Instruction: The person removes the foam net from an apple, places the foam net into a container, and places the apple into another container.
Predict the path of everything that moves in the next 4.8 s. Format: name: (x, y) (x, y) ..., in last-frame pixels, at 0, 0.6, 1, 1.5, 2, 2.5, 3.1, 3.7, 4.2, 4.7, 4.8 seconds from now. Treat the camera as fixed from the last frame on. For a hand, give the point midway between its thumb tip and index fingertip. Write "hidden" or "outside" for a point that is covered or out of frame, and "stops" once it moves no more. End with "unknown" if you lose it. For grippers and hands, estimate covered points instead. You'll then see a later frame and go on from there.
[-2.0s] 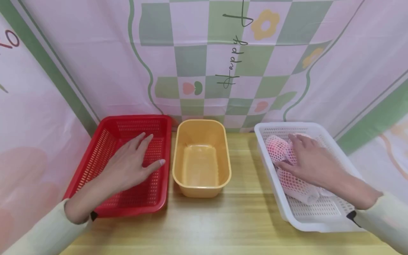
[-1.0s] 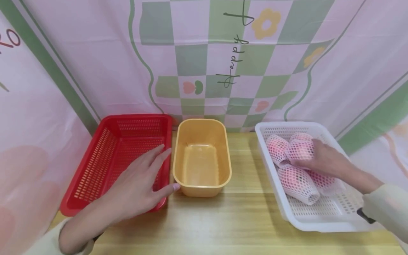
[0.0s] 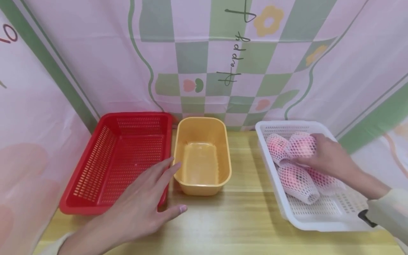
red apple: (304, 147) (290, 152) (278, 164) (267, 184) (255, 200) (244, 213) (233, 215) (230, 217) (227, 217) (224, 220) (223, 220)
white foam net: (302, 147) (287, 152) (274, 164) (264, 184) (252, 200) (242, 213) (231, 215) (228, 217) (227, 217) (226, 221) (226, 221)
left hand: (193, 184) (200, 196) (205, 209) (211, 219) (212, 215) (215, 214) (222, 213) (228, 216) (229, 218) stops
right hand: (307, 149) (292, 151) (279, 163) (269, 183) (258, 198) (248, 210) (238, 214) (234, 216) (231, 216) (228, 221) (227, 222)

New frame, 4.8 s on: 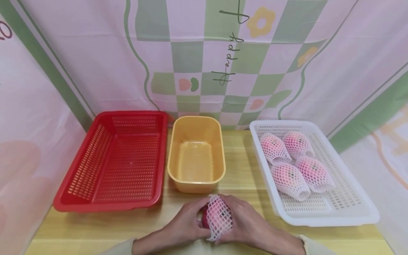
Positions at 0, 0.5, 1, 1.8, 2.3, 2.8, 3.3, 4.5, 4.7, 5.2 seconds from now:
red apple: (217, 216) (215, 217) (214, 218) (210, 221) (206, 223) (205, 224) (191, 219) (143, 157) (139, 149) (132, 135)
white foam net: (219, 217) (219, 218) (220, 219) (222, 219) (227, 215) (234, 202) (229, 171) (197, 129) (195, 128) (192, 131)
left hand: (223, 217) (222, 217) (223, 219) (220, 219) (218, 221) (216, 223) (202, 218) (150, 152) (147, 144) (139, 128)
right hand: (221, 218) (221, 219) (224, 219) (227, 220) (240, 217) (249, 203) (244, 173) (213, 128) (210, 127) (205, 127)

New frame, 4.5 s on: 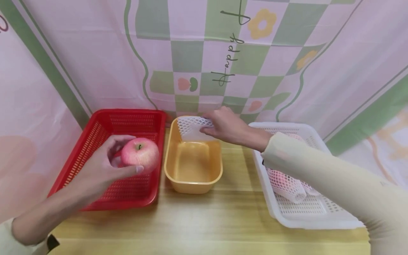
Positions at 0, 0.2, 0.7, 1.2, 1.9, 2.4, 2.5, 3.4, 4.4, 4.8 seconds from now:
red apple: (140, 156) (136, 147) (129, 133) (128, 128) (123, 130) (122, 132) (121, 133) (121, 136) stops
white foam net: (195, 129) (193, 128) (191, 131) (193, 144) (195, 147) stops
left hand: (148, 151) (144, 143) (137, 127) (142, 122) (134, 125) (132, 128) (132, 128) (132, 132) (130, 135) (131, 137)
right hand: (211, 129) (208, 128) (203, 127) (200, 129) (216, 131) (240, 136) (245, 137) (281, 155) (296, 181) (293, 180)

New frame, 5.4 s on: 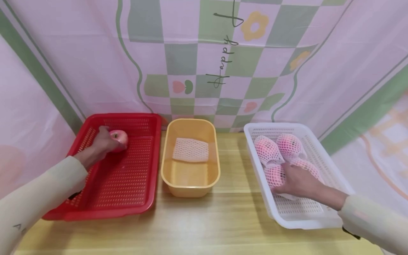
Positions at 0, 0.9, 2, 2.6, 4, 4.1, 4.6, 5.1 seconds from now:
red apple: (277, 177) (277, 175) (283, 164) (270, 171) (241, 207) (239, 209) (226, 216) (221, 218)
white foam net: (279, 179) (277, 177) (281, 164) (268, 171) (239, 207) (237, 209) (224, 216) (219, 218)
left hand: (126, 137) (123, 131) (134, 133) (149, 149) (188, 210) (190, 212) (201, 215) (205, 211)
right hand: (284, 176) (283, 175) (288, 164) (274, 172) (247, 207) (245, 209) (233, 217) (227, 218)

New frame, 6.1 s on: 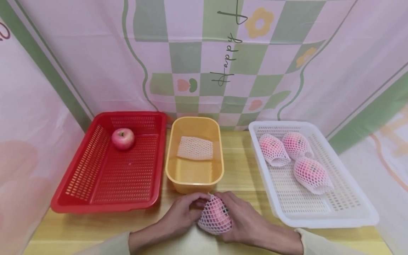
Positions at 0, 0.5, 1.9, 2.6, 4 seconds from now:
red apple: (217, 215) (216, 214) (209, 214) (203, 214) (175, 203)
white foam net: (215, 215) (214, 217) (214, 216) (220, 212) (216, 160)
left hand: (216, 207) (219, 212) (216, 212) (217, 213) (189, 203)
right hand: (223, 215) (223, 215) (221, 210) (232, 212) (229, 158)

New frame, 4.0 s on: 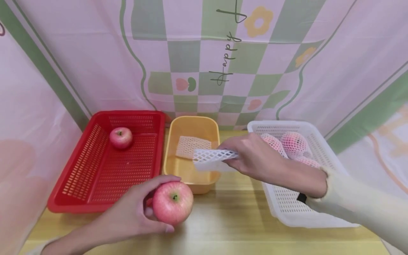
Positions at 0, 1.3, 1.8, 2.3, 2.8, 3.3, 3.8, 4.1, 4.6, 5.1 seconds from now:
red apple: (173, 203) (144, 127) (144, 125) (144, 128) (145, 131) (146, 132) stops
white foam net: (214, 159) (193, 129) (188, 128) (188, 131) (194, 134) stops
left hand: (187, 203) (156, 123) (156, 120) (155, 123) (155, 127) (155, 130) (155, 133) (153, 131) (157, 132) (156, 129)
right hand: (228, 157) (210, 127) (202, 126) (200, 129) (201, 126) (211, 119) (225, 123) (234, 125) (250, 127) (274, 132)

